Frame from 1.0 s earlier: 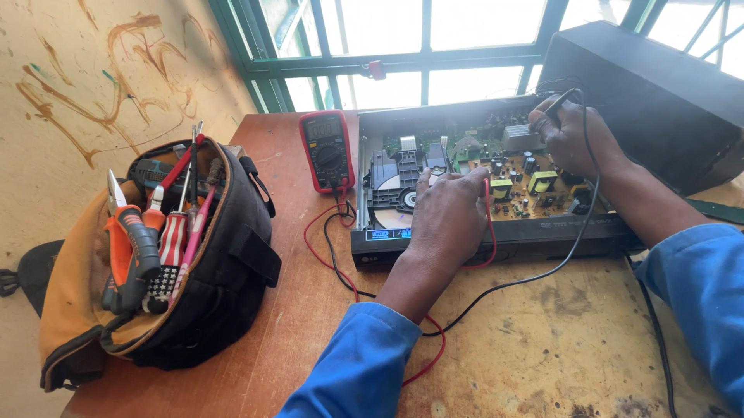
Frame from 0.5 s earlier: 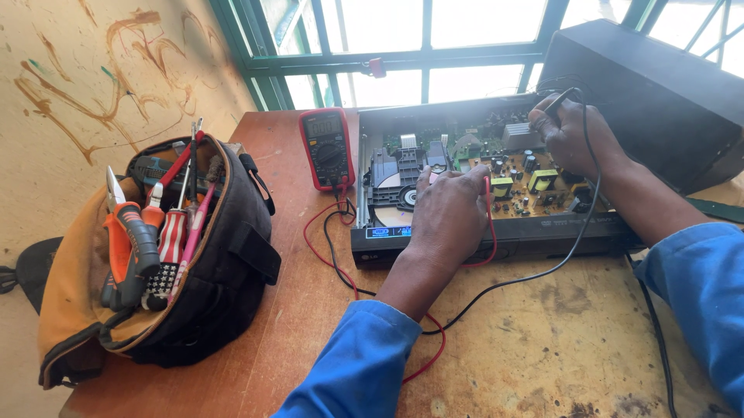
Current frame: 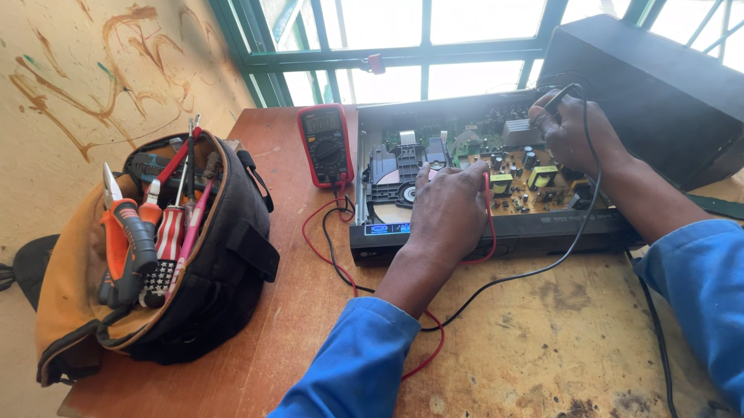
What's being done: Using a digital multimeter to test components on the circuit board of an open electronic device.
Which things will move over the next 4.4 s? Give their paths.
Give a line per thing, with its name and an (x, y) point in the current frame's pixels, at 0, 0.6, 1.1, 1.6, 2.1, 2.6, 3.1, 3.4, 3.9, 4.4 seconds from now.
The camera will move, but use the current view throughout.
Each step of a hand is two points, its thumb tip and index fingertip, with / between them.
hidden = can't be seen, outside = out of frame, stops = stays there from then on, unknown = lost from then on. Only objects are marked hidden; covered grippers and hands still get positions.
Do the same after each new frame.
black multimeter probe: (553, 102) (552, 100) (557, 99) (552, 101) (554, 97) (554, 98) (552, 101) (553, 96) (549, 101) (582, 191)
red multimeter probe: (486, 181) (482, 181) (478, 180) (476, 179) (475, 181) (474, 180) (472, 180) (468, 181) (466, 179) (473, 179)
left hand: (476, 192)/(489, 176) (480, 190)/(483, 187) (483, 190)/(482, 191) (485, 190)/(480, 191) (485, 190)/(479, 192) (485, 191)/(478, 192) (486, 191)/(479, 193) (483, 194)/(475, 196) (483, 191)/(475, 193) (482, 191)/(480, 191)
right hand: (535, 108)/(532, 116) (535, 112)/(530, 111) (539, 113)/(532, 112) (540, 115)/(534, 110) (538, 110)/(531, 107) (537, 111)/(531, 106) (538, 111)/(533, 109) (538, 109)/(529, 106) (537, 109)/(527, 106) (528, 193)/(530, 168)

